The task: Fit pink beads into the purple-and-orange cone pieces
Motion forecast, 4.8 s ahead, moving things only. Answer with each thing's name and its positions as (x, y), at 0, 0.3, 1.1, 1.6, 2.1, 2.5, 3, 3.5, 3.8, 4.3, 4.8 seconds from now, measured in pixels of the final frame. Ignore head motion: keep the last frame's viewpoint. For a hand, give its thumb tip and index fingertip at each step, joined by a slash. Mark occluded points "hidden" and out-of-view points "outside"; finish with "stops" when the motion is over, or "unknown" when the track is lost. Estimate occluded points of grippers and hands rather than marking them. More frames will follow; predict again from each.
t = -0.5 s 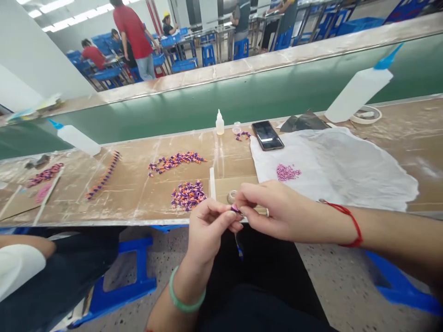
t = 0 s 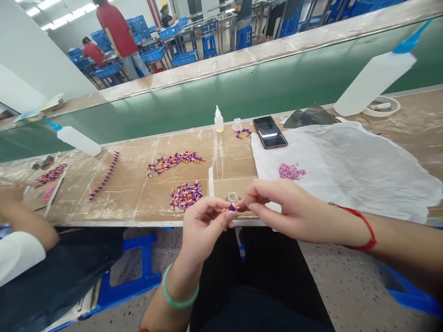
purple-and-orange cone piece: hidden hidden hidden hidden hidden (228, 217) (243, 226) (251, 228) (257, 229) (252, 228) (267, 221)
left hand: (234, 208)/(229, 208) (191, 179)/(191, 179) (182, 157)/(186, 156) (189, 163)/(192, 161) (207, 178)/(202, 179) (229, 215)/(227, 218) (243, 222)/(246, 225) (250, 223)/(249, 229) (257, 225)/(258, 231) (252, 224)/(253, 230) (270, 217)/(272, 216)
right hand: (252, 205)/(251, 213) (280, 183)/(281, 193) (317, 170)/(320, 178) (312, 174)/(314, 182) (309, 185)/(296, 184) (299, 188)/(283, 182) (303, 194)/(283, 193) (298, 196)/(296, 201) (292, 198)/(292, 201) (289, 193)/(291, 201) (294, 195)/(298, 200)

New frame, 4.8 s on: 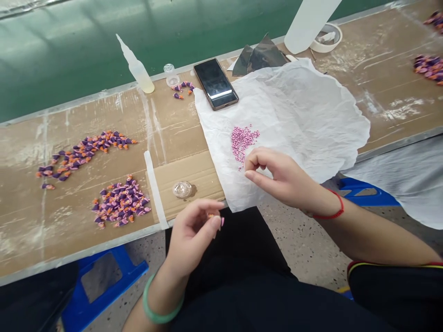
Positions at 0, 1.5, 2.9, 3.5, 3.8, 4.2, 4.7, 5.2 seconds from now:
purple-and-orange cone piece: (218, 219) hidden (181, 237) (164, 232) (155, 242) (158, 251) (165, 250) (171, 243)
pink bead: hidden (229, 211) hidden hidden (166, 231) (171, 243) hidden hidden
left hand: (221, 214)/(224, 208) (223, 212)/(228, 229) (184, 241)/(184, 236) (169, 236)/(167, 231) (163, 247)/(153, 245) (166, 257)/(157, 256) (173, 254)/(156, 260) (177, 251)/(168, 254)
right hand: (246, 172)/(251, 178) (230, 211)/(228, 214) (183, 185)/(192, 188) (176, 194)/(186, 197) (165, 233)/(181, 236) (172, 240)/(182, 249) (174, 242)/(183, 255) (185, 237)/(193, 251)

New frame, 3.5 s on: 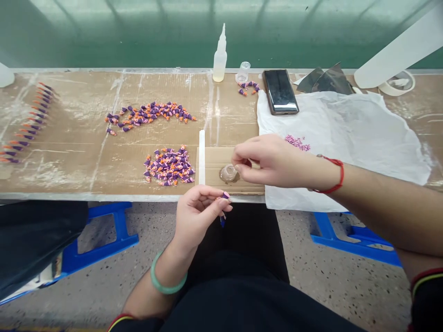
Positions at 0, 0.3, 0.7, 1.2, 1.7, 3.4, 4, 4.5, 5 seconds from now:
purple-and-orange cone piece: (224, 196) (234, 195) (242, 201) (246, 203) (249, 200) hidden hidden hidden hidden
pink bead: hidden (241, 191) (248, 200) hidden hidden hidden hidden hidden hidden
left hand: (233, 199)/(224, 196) (240, 201)/(233, 197) (247, 209)/(244, 204) (250, 209)/(249, 205) (253, 208)/(252, 206) (225, 203)/(233, 203) (277, 194)/(277, 204) (275, 193)/(275, 203) (232, 175)/(234, 184)
right hand: (237, 169)/(248, 174) (241, 192)/(253, 199) (252, 198)/(258, 208) (254, 199)/(261, 212) (262, 199)/(265, 213) (284, 172)/(281, 179) (287, 193)/(285, 203) (286, 195)/(290, 205) (278, 187)/(288, 199)

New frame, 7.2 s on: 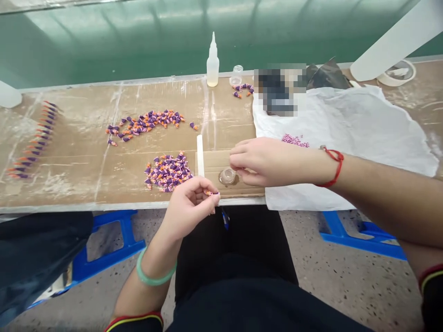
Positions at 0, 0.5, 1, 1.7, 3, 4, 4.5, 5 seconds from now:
purple-and-orange cone piece: (212, 194) (214, 197) (217, 194) (225, 200) (230, 195) hidden hidden hidden
purple-and-orange cone piece: (194, 126) (194, 126) (194, 126) (194, 126) (194, 126) (196, 133) (197, 137) (228, 190)
pink bead: (249, 182) (241, 184) (232, 186) (233, 198) hidden hidden hidden hidden
left hand: (224, 198)/(215, 196) (226, 200)/(217, 199) (223, 196)/(214, 196) (229, 206)/(222, 203) (238, 200)/(226, 199) (188, 127)/(193, 132) (201, 144)/(202, 138) (235, 194)/(228, 192)
right hand: (238, 171)/(250, 176) (233, 176)/(241, 178) (231, 186)/(237, 193) (234, 196)/(239, 210) (240, 195)/(247, 209) (308, 156)/(297, 165) (298, 173)/(296, 178) (289, 169)/(289, 175)

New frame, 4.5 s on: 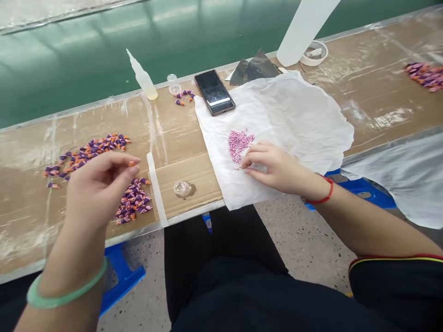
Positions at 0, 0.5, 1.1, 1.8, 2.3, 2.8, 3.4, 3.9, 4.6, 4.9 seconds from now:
purple-and-orange cone piece: (132, 164) (165, 215) (184, 228) hidden hidden hidden hidden (178, 214) (163, 218) (151, 219)
pink bead: hidden hidden hidden (234, 172) (229, 177) (225, 178) (228, 185) (209, 190) (180, 197) (169, 200)
left hand: (139, 169)/(136, 164) (169, 219)/(169, 215) (196, 222)/(194, 236) (231, 181)/(229, 185) (232, 180)/(228, 182) (227, 178)/(224, 187) (227, 188)/(223, 199) (188, 210)/(182, 216) (169, 216)/(166, 220) (149, 221)/(155, 221)
right hand: (246, 170)/(245, 175) (240, 167)/(242, 172) (237, 169)/(240, 175) (230, 171)/(237, 173) (230, 173)/(233, 178) (235, 169)/(232, 173) (236, 184)/(240, 191) (196, 183)/(202, 187) (180, 184)/(189, 187) (168, 201)/(177, 203)

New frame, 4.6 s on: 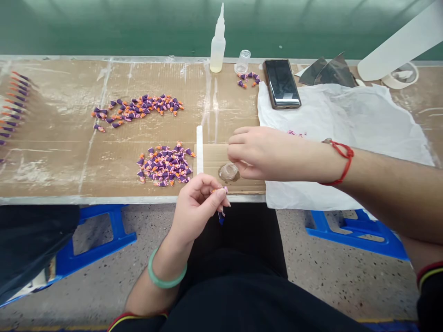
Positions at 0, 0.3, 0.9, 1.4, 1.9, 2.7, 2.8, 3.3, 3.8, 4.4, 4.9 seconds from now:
purple-and-orange cone piece: (224, 190) (225, 187) (237, 197) (239, 198) (242, 195) hidden hidden hidden hidden hidden hidden
purple-and-orange cone piece: hidden hidden hidden hidden hidden hidden hidden hidden (175, 130) (217, 198) (251, 212)
pink bead: (249, 175) (238, 174) (243, 195) hidden hidden hidden hidden hidden hidden hidden hidden
left hand: (233, 190)/(221, 194) (230, 187)/(220, 190) (242, 201)/(229, 201) (247, 201)/(229, 203) (259, 202)/(239, 198) (171, 123)/(170, 123) (173, 118)/(172, 117) (165, 112)/(170, 114) (190, 129)/(176, 129) (222, 196)/(215, 195) (256, 204)/(253, 214)
right hand: (234, 164)/(245, 170) (238, 174)/(246, 180) (242, 195)/(254, 204) (251, 198)/(262, 210) (260, 186)/(260, 192) (301, 160)/(295, 165) (303, 159)/(296, 165) unknown

